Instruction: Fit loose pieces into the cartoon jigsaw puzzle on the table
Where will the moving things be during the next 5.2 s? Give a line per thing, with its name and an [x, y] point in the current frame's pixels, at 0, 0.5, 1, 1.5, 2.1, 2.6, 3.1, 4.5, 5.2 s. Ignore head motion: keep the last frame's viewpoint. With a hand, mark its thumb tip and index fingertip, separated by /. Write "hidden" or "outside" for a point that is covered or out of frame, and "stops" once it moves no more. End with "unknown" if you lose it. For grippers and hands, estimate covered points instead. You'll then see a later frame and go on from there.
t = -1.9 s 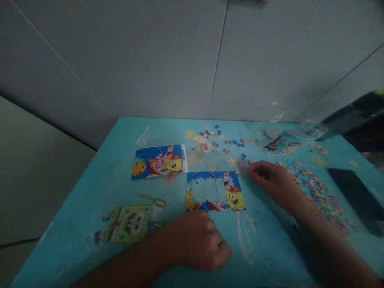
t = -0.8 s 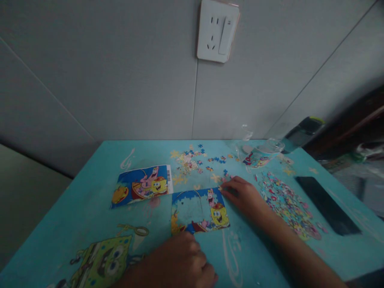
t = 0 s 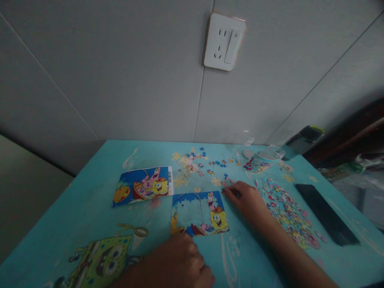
small blue and pink jigsaw piece: [211, 163] [211, 163] [212, 164] [215, 191] [212, 209] [211, 211] [217, 203] [213, 205] [213, 202]
left hand: [208, 277]/[193, 283] [209, 274]/[194, 281] [207, 274]/[194, 279] [206, 270]/[193, 277] [205, 268]/[191, 274] [204, 267]/[189, 274] [202, 264]/[187, 270] [167, 206]/[156, 215] [167, 207]/[156, 216]
right hand: [228, 191]/[229, 195] [226, 181]/[224, 182] [214, 165]/[211, 165] [217, 192]/[215, 190] [215, 213]/[212, 215] [215, 214]/[210, 215] [221, 205]/[217, 205] [218, 206]/[212, 208] [218, 206]/[212, 208]

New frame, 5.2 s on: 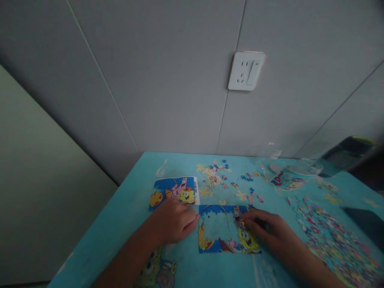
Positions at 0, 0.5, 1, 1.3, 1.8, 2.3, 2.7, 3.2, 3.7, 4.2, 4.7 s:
small blue and pink jigsaw piece: [241, 217] [250, 195] [242, 175] [243, 177] [243, 177] [243, 177] [243, 177] [243, 177] [243, 177] [243, 177] hidden
left hand: [195, 215]/[185, 224] [197, 220]/[191, 228] [198, 228]/[190, 239] [202, 238]/[194, 249] [204, 240]/[195, 250] [204, 240]/[197, 250] [203, 240]/[195, 251] [204, 240]/[194, 249] [199, 234]/[190, 241] [200, 234]/[190, 241] [204, 239]/[194, 243]
right hand: [246, 222]/[239, 223] [255, 196]/[250, 196] [245, 176]/[241, 174] [264, 189]/[259, 186] [263, 196]/[259, 195] [265, 201]/[260, 199] [264, 200]/[259, 199] [264, 199]/[260, 198] [264, 200]/[260, 198] [261, 197]/[257, 193] [238, 187]/[237, 185]

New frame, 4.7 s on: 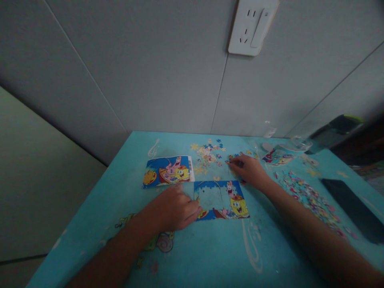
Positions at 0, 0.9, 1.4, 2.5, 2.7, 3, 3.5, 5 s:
small multicolored jigsaw piece: [228, 162] [221, 189] [229, 186] [238, 173] [238, 173] [235, 175] [223, 189] [239, 185]
left hand: [199, 210]/[190, 214] [199, 210]/[190, 212] [193, 202]/[182, 206] [194, 207]/[184, 211] stops
right hand: [232, 165]/[230, 163] [226, 190]/[221, 190] [234, 186]/[229, 186] [245, 176]/[238, 173] [245, 177]/[238, 174] [240, 180]/[234, 176] [228, 192]/[221, 187] [241, 184]/[238, 187]

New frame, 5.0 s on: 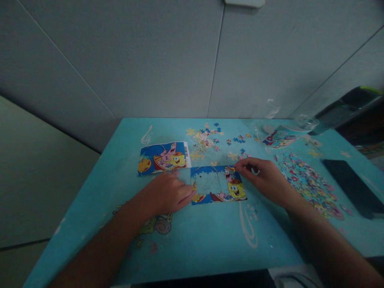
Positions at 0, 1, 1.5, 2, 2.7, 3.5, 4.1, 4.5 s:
small multicolored jigsaw piece: [236, 168] [236, 169] [235, 169] [234, 168] [234, 168] [254, 151] [253, 155] [244, 158]
right hand: [238, 168]/[236, 171] [240, 171]/[236, 174] [238, 170]/[235, 174] [238, 169]/[234, 172] [238, 167]/[234, 172] [258, 153]/[255, 150] [259, 154]/[256, 154] [250, 158]/[246, 158]

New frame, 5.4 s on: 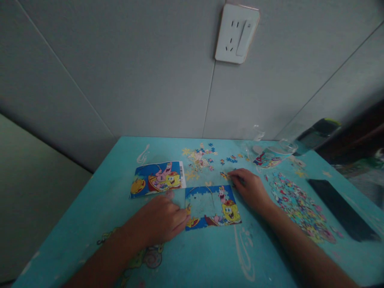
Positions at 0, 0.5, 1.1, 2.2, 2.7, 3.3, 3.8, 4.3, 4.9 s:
small pink jigsaw piece: hidden hidden hidden hidden [198, 157] [203, 164] [224, 193] [217, 199] [220, 201]
left hand: [187, 216]/[178, 222] [186, 215]/[177, 221] [184, 212]/[174, 221] [187, 217]/[179, 221] [189, 220]/[181, 221] [191, 220]/[181, 221] [192, 224]/[181, 227] [195, 221]/[185, 226] [194, 222]/[185, 227]
right hand: [235, 177]/[228, 176] [237, 189]/[229, 194] [235, 194]/[227, 201] [231, 194]/[223, 200] [200, 161]/[198, 158] [206, 164]/[206, 166] [227, 196]/[219, 192] [223, 204]/[215, 200] [222, 201]/[221, 200]

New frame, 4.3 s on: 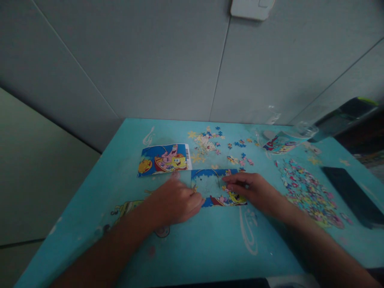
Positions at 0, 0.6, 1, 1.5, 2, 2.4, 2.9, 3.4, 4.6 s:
small pink jigsaw piece: [223, 182] [227, 183] [225, 183] [233, 178] [227, 191] [226, 191] [225, 191] [221, 192] [223, 186]
right hand: [229, 186]/[221, 182] [229, 183]/[227, 182] [229, 183]/[226, 179] [235, 178]/[233, 181] [232, 193]/[226, 194] [231, 193]/[225, 195] [231, 191]/[226, 195] [228, 192]/[223, 195] [229, 185]/[224, 187]

